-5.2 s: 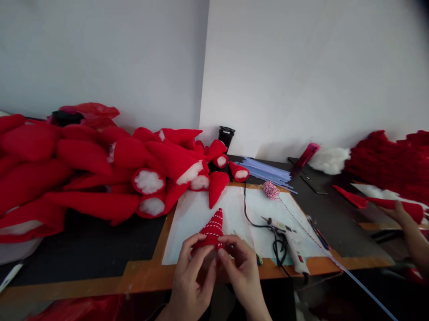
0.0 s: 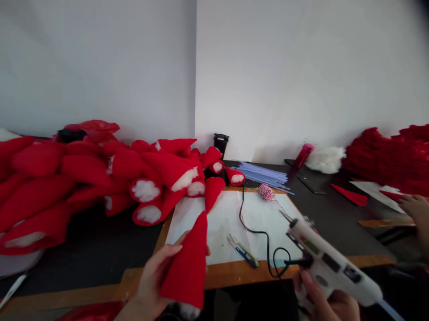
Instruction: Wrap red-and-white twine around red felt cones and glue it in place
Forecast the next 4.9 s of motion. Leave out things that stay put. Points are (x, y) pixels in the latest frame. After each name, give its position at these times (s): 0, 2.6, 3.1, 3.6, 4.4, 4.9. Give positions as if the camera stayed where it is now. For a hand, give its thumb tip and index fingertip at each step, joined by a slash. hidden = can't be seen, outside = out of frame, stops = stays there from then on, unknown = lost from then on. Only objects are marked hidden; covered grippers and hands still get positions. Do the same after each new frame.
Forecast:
stuffed red felt cone: (188, 266) (198, 268) (198, 270) (198, 273) (162, 269) (176, 289)
white hot glue gun: (332, 266) hidden hidden (276, 260) (280, 236) (280, 236)
red-and-white twine: (267, 193) (267, 193) (267, 193) (267, 193) outside (234, 274)
left hand: (181, 242)/(198, 235) (196, 266)/(195, 238) (193, 272)/(195, 242) (193, 270)/(197, 242) (158, 256)/(167, 235) (187, 270)/(190, 248)

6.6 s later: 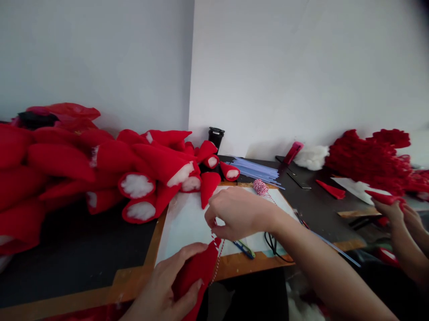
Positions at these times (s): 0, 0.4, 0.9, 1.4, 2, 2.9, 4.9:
stuffed red felt cone: (198, 276) (198, 283) (163, 283) (161, 272) (182, 262) (215, 240) (206, 225)
red-and-white twine: (216, 239) (211, 239) (190, 227) (185, 236) (179, 255) (208, 221) (224, 248)
left hand: (193, 276)/(201, 249) (198, 281)/(219, 254) (146, 286)/(168, 242) (141, 268)/(159, 226) (184, 245)/(162, 224) (205, 231)/(205, 232) (224, 266)/(228, 278)
right hand: (219, 228)/(216, 230) (216, 228)/(212, 233) (198, 227)/(191, 230) (189, 243)/(185, 250) (189, 293)/(181, 288) (214, 251)/(222, 227) (223, 221)/(227, 212)

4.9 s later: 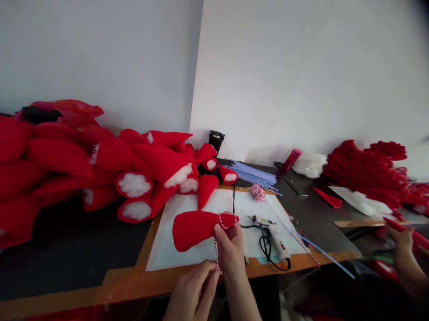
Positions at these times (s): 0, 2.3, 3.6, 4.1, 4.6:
stuffed red felt cone: (201, 228) (207, 232) (218, 219) (216, 248) (216, 236)
red-and-white twine: (217, 252) (205, 254) (208, 254) (201, 245) (220, 227)
left hand: (216, 272)/(220, 284) (196, 270)/(193, 287) (203, 278)/(206, 290) (190, 230)/(185, 245) (202, 250)/(198, 263)
right hand: (218, 225)/(222, 216) (223, 225)/(222, 216) (235, 213)/(235, 210) (237, 232)/(234, 224) (241, 217)/(235, 213)

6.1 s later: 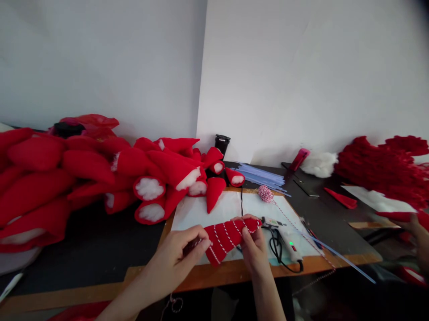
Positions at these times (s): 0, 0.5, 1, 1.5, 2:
stuffed red felt cone: (228, 238) (231, 252) (248, 260) (241, 259) (215, 258)
red-and-white twine: (213, 247) (214, 252) (226, 264) (232, 269) (211, 263)
left hand: (209, 241)/(204, 256) (216, 253)/(207, 261) (217, 251)/(216, 258) (221, 289)/(230, 281) (195, 287)/(208, 276)
right hand: (245, 227)/(244, 219) (251, 232)/(244, 225) (260, 225)/(252, 215) (243, 217)/(233, 210) (229, 269)/(227, 251)

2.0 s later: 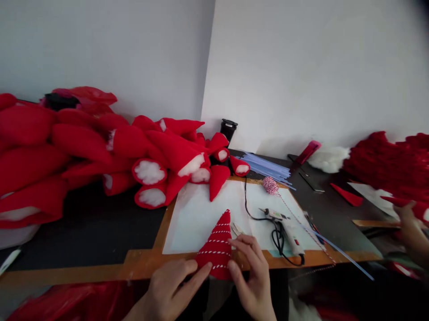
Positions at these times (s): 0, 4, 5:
stuffed red felt cone: (217, 249) (190, 240) (221, 246)
red-and-white twine: (213, 253) (177, 252) (220, 257)
left hand: (196, 275)/(209, 266) (172, 256)/(169, 257) (205, 277)/(222, 266)
right hand: (231, 261)/(230, 242) (220, 219)/(214, 209) (246, 268)/(241, 259)

